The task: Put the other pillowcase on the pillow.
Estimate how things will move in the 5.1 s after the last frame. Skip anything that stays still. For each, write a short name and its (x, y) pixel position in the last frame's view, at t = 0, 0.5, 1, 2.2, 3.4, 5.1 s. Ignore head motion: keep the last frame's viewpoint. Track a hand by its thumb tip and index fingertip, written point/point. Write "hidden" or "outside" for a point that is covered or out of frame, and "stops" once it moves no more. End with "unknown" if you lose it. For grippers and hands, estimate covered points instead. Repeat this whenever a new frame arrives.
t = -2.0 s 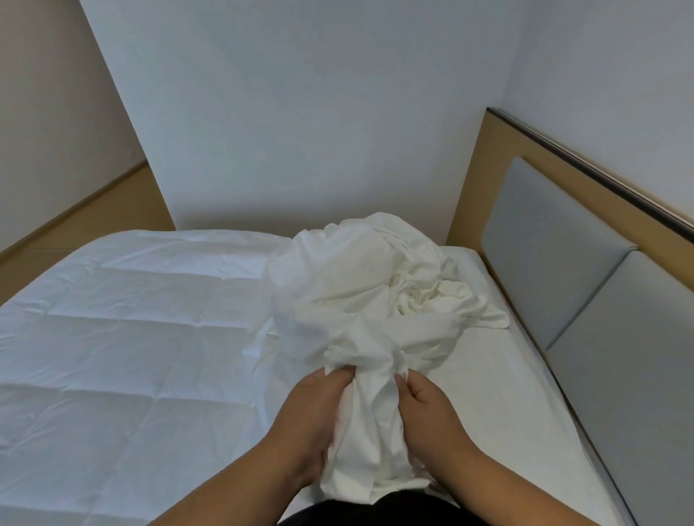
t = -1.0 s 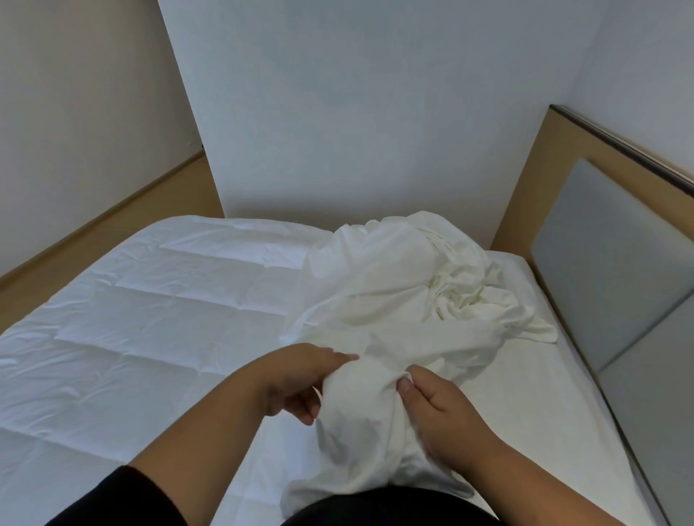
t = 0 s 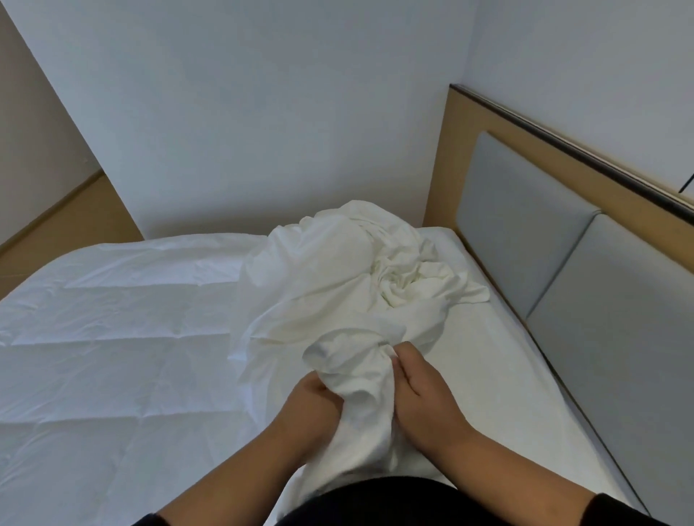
crumpled white linen cover: (347, 325) (363, 317) (353, 321) (328, 321) (317, 339) (339, 322)
left hand: (345, 386)/(358, 402) (363, 325)/(375, 345) (366, 372)/(379, 392) (320, 357)/(335, 359) (251, 379)/(247, 400) (365, 383)/(359, 383)
right hand: (387, 356)/(389, 378) (430, 414)/(427, 435) (391, 382)/(388, 383) (349, 360)/(365, 375) (325, 367)/(340, 384) (355, 366)/(351, 376)

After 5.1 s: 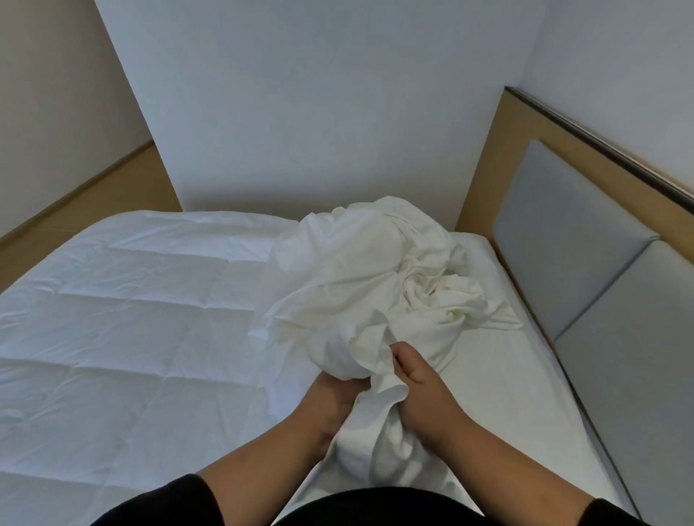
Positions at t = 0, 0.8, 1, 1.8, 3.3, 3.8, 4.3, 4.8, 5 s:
crumpled white linen cover: (369, 314) (372, 318) (365, 320) (364, 324) (382, 312) (392, 306) (392, 319) (374, 312) (367, 323)
left hand: (387, 379)/(381, 378) (373, 350)/(381, 356) (340, 352)/(348, 354) (290, 352)/(295, 357) (402, 386)/(404, 399) (403, 305)/(421, 321) (425, 360)/(438, 380) (386, 356)/(402, 370) (368, 368)/(390, 377)
right hand: (380, 361)/(375, 370) (379, 365)/(372, 362) (368, 354)/(363, 363) (360, 405)/(367, 414) (430, 343)/(411, 357) (440, 446)/(429, 455) (467, 334)/(436, 357) (335, 133)/(352, 170) (369, 245)/(360, 261)

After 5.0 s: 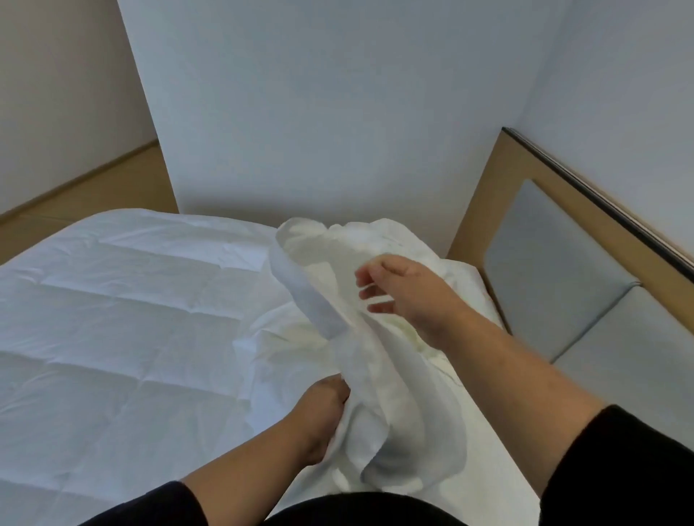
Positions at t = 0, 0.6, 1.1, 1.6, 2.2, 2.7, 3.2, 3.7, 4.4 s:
crumpled white linen cover: (358, 342) (375, 325) (367, 345) (360, 345) (369, 347) (397, 347) (408, 347) (365, 339) (363, 338)
left hand: (355, 388)/(376, 399) (411, 354)/(422, 351) (345, 478)/(330, 473) (303, 406)/(298, 433) (357, 412)/(367, 406) (404, 321)/(411, 334) (439, 376)/(446, 409) (375, 365)/(386, 388) (325, 356)/(341, 357)
right hand: (367, 266)/(357, 280) (422, 338)/(412, 358) (404, 383)/(418, 408) (407, 441)/(412, 445) (428, 444)/(429, 454) (460, 417)/(439, 438) (546, 498)/outside (421, 233)/(409, 231) (360, 396)/(354, 385)

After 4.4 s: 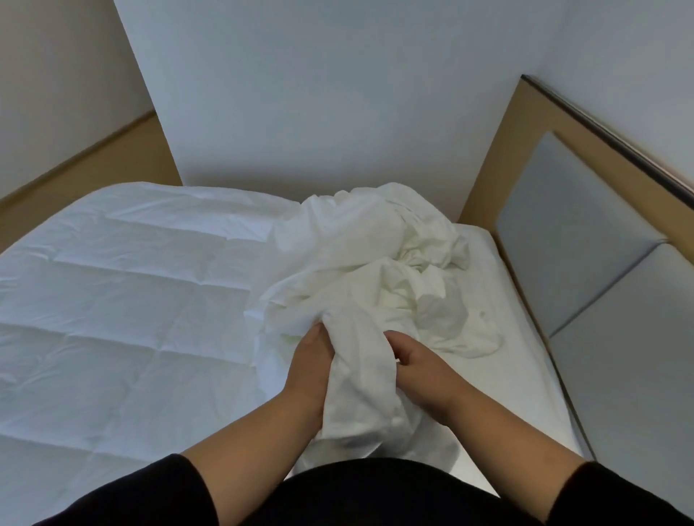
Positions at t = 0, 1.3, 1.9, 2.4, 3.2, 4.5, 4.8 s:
crumpled white linen cover: (369, 304) (361, 305) (362, 306) (357, 313) (369, 307) (368, 301) (375, 296)
left hand: (330, 324)/(347, 323) (335, 325)/(313, 367) (275, 371)/(267, 384) (306, 425)/(303, 437) (313, 335)/(328, 353) (338, 371)/(327, 386) (341, 304)/(339, 329)
right hand: (367, 362)/(361, 351) (358, 382)/(372, 390) (341, 405)/(337, 386) (401, 406)/(413, 429) (404, 337)/(416, 355) (378, 402)/(380, 421) (398, 376)/(403, 371)

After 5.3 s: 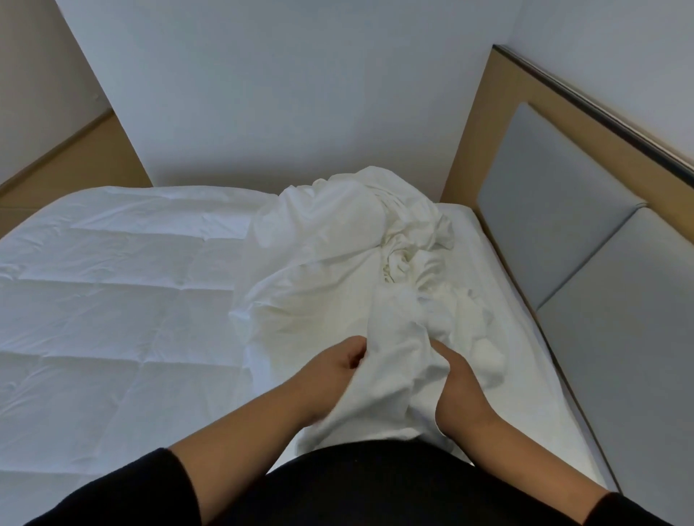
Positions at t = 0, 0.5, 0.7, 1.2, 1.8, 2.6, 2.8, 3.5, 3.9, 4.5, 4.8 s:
crumpled white linen cover: (358, 298) (379, 298) (379, 304) (357, 299) (347, 298) (356, 298) (357, 299) (354, 305) (346, 309) (361, 309) (358, 306)
left hand: (389, 376)/(390, 362) (370, 297)/(375, 320) (393, 328)/(405, 349) (386, 346)/(390, 371) (349, 334)/(361, 333) (333, 435)/(339, 440) (287, 362)/(298, 378) (307, 359)/(303, 374) (400, 429)/(399, 448) (368, 381)/(367, 377) (334, 317)/(337, 319)
right hand: (405, 347)/(402, 357) (422, 433)/(409, 445) (488, 360)/(485, 375) (412, 353)/(419, 356) (383, 347)/(381, 357) (394, 326)/(397, 342) (387, 345)/(391, 350) (375, 362)/(383, 377) (395, 349)/(390, 362) (435, 364)/(422, 381) (445, 459)/(444, 475)

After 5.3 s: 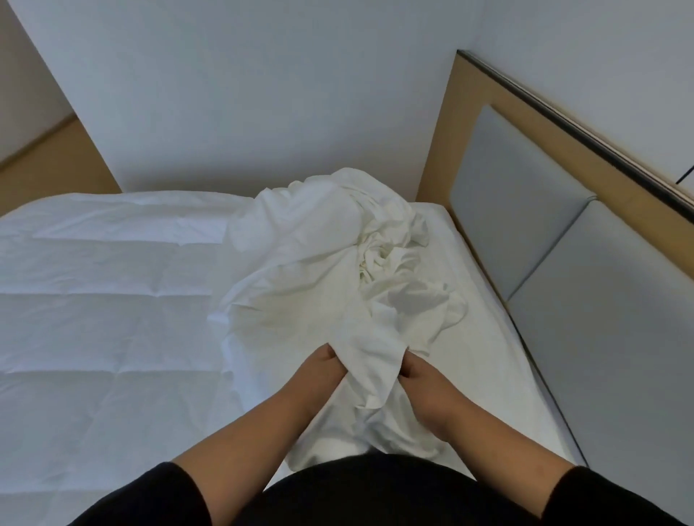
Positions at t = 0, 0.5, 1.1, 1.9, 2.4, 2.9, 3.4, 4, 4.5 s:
crumpled white linen cover: (342, 298) (339, 298) (333, 293) (353, 282) (348, 288) (359, 288) (369, 291) (352, 295) (363, 283)
left hand: (363, 350)/(369, 345) (301, 321)/(310, 337) (291, 320)/(293, 332) (341, 316)/(356, 334) (375, 356)/(385, 339) (397, 322)/(410, 325) (388, 343)/(371, 342) (305, 384)/(310, 391) (388, 367)/(372, 365)
right hand: (376, 366)/(364, 359) (403, 309)/(387, 313) (342, 358)/(333, 358) (389, 349)/(387, 367) (398, 331)/(406, 352) (447, 359)/(426, 391) (402, 353)/(400, 346) (363, 383)/(357, 337) (358, 411)/(356, 401)

